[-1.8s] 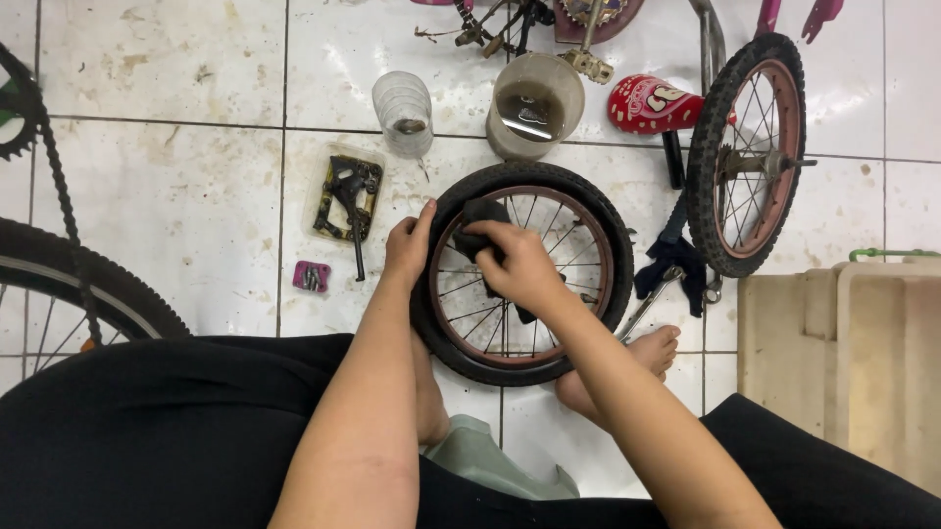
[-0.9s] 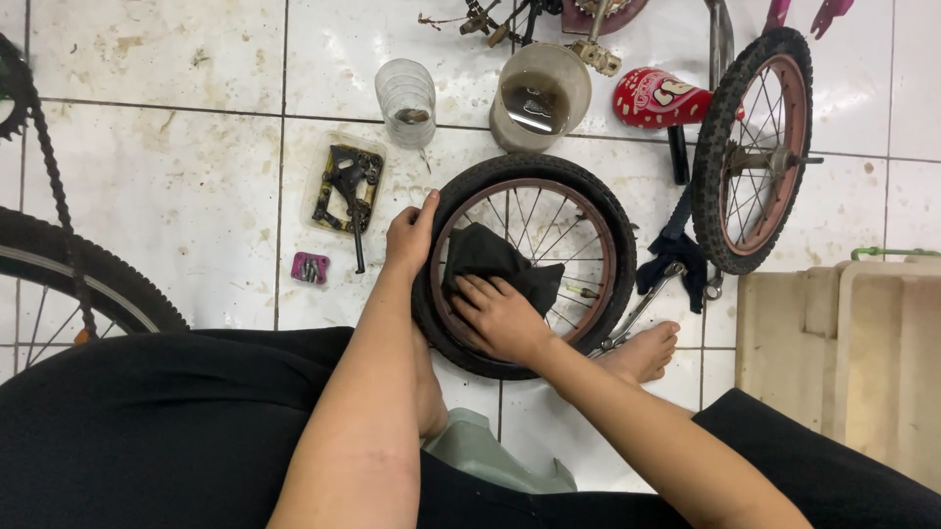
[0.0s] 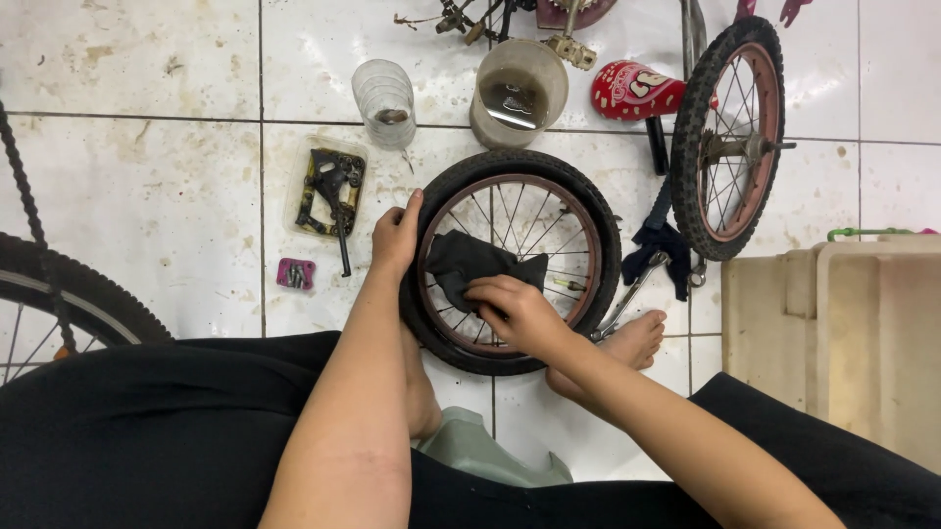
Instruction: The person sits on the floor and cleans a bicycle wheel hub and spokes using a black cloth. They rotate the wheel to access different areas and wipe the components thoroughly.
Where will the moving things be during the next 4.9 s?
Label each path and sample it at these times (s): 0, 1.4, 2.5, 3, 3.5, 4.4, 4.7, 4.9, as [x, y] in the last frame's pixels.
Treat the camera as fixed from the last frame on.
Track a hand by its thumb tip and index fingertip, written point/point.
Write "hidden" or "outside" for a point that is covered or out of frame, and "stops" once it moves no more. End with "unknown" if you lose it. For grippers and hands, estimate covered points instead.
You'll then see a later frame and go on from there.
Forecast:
black cloth: [478, 267] [507, 323] [544, 277] [555, 262] [551, 261] [526, 221] [514, 201] [514, 204]
left hand: [419, 192]/[417, 219] [421, 190]/[405, 213] [418, 193]/[405, 216] [417, 194]/[403, 215] [415, 191]/[399, 212] [414, 195]/[411, 219] stops
right hand: [484, 303]/[467, 298] [516, 356]/[507, 337] [567, 271]/[570, 264] [576, 262]/[574, 247] [553, 273]/[550, 259] [524, 236]/[525, 231] [516, 218]/[521, 211] [504, 222]/[512, 214]

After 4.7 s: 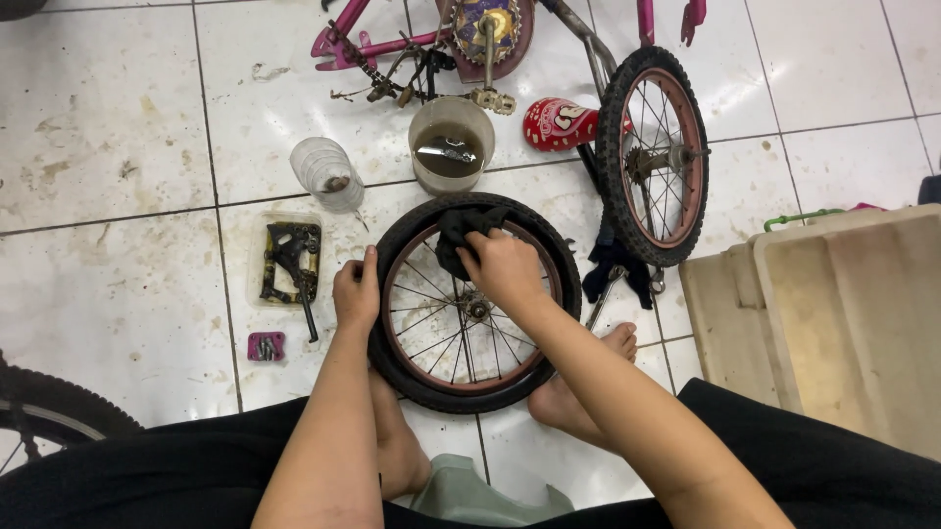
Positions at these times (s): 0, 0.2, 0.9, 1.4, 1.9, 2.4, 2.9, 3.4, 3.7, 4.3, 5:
black cloth: [463, 237] [466, 238] [469, 253] [466, 263] [403, 275] [423, 286] [420, 339] [427, 351] [426, 348] [448, 356] [496, 327]
right hand: [467, 252]/[472, 244] [461, 257]/[468, 248] [471, 264]/[479, 259] [472, 262]/[481, 259] [414, 310]/[407, 299] [452, 303]/[444, 296] [430, 374]/[430, 359] [454, 379]/[438, 365] [451, 371]/[439, 363] [476, 363]/[464, 355] [497, 340]/[503, 330]

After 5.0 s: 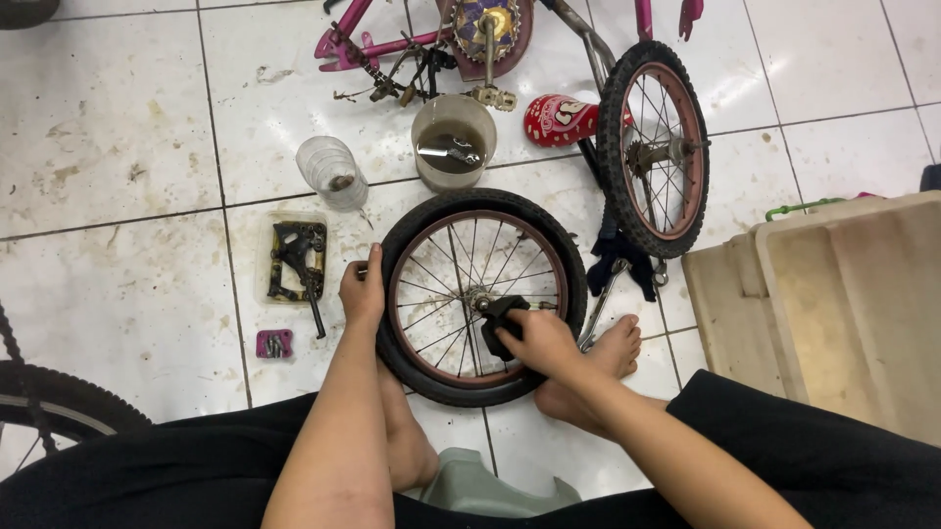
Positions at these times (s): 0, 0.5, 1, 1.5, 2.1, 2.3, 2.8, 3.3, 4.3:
black cloth: [501, 323] [495, 317] [500, 328] [513, 280] [518, 277] [523, 274] [491, 269] [491, 271] [436, 276]
right hand: [503, 336]/[508, 327] [496, 328]/[501, 313] [510, 344]/[507, 340] [523, 299]/[517, 277] [548, 287]/[537, 276] [548, 277]/[540, 266] [501, 271]/[492, 265] [505, 279]/[494, 272] [459, 289]/[464, 286]

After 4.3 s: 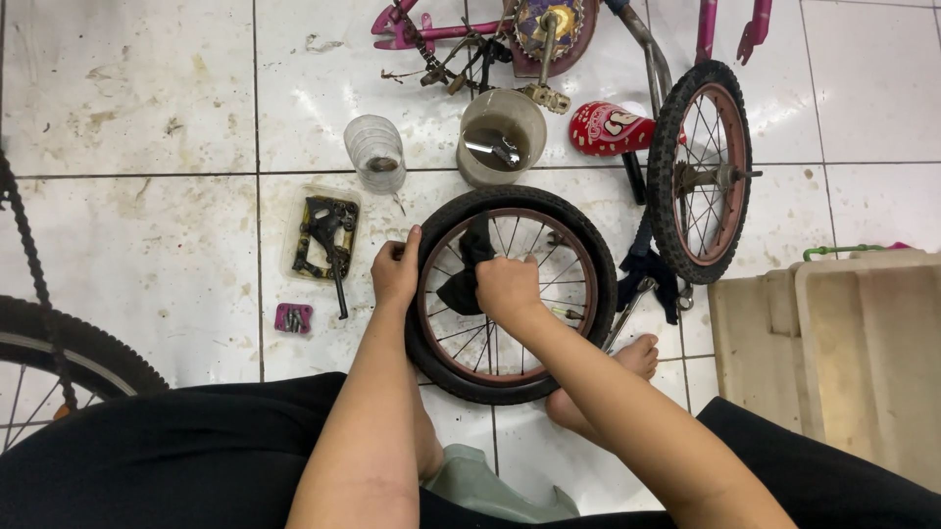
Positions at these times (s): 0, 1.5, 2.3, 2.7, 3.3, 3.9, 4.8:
black cloth: [466, 270] [437, 325] [471, 323] [506, 239] [499, 246] [533, 240] [512, 246]
right hand: [488, 286]/[493, 283] [439, 363]/[433, 332] [493, 343]/[482, 334] [519, 255]/[526, 234] [502, 266]/[511, 257] [548, 247]/[553, 255] [535, 231]/[541, 235]

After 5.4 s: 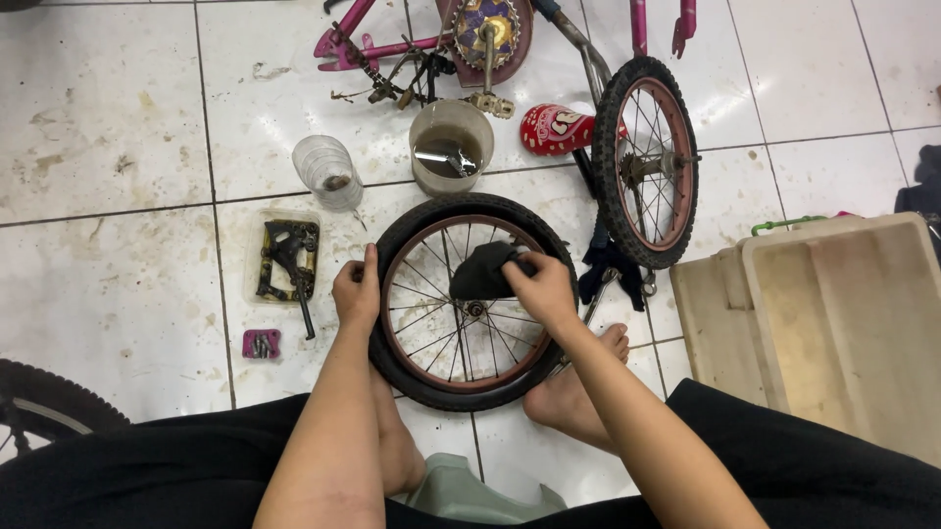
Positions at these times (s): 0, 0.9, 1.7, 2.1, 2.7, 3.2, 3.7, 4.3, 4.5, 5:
black cloth: [487, 270] [502, 255] [499, 273] [515, 266] [529, 277] [506, 299] [511, 306] [432, 271] [416, 271] [404, 320]
left hand: [369, 247]/[374, 271] [365, 245]/[373, 268] [365, 246]/[373, 269] [365, 243]/[373, 265] [368, 244]/[372, 266] [373, 243]/[377, 267] [372, 242]/[376, 266] [369, 235]/[374, 256] [381, 226]/[393, 252] [380, 231]/[393, 261]
right hand: [508, 270]/[512, 270] [514, 249]/[520, 245] [520, 304]/[507, 290] [538, 308]/[530, 296] [554, 308]/[558, 293] [514, 338]/[516, 333] [504, 342]/[510, 333] [439, 269]/[437, 243] [397, 295]/[391, 276] [405, 373]/[381, 355]

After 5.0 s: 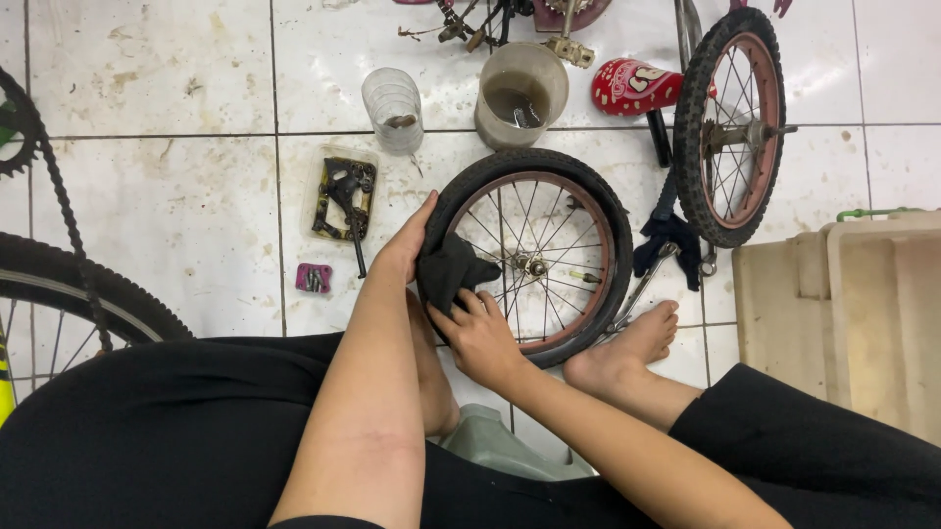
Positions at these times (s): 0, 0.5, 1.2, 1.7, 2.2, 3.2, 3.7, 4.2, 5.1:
black cloth: [453, 275] [476, 321] [617, 238] [500, 191] [565, 191] [585, 285] [562, 316] [575, 312] [607, 303]
left hand: [437, 182]/[443, 215] [435, 184]/[434, 214] [424, 192]/[423, 211] [418, 193]/[413, 215] stops
right hand: [449, 328]/[427, 307] [508, 379]/[495, 369] [623, 262]/[626, 249] [471, 248]/[457, 217] [558, 200]/[566, 179] [602, 298]/[615, 293] [577, 332]/[584, 321] [607, 295]/[598, 293] [568, 361]/[560, 338]

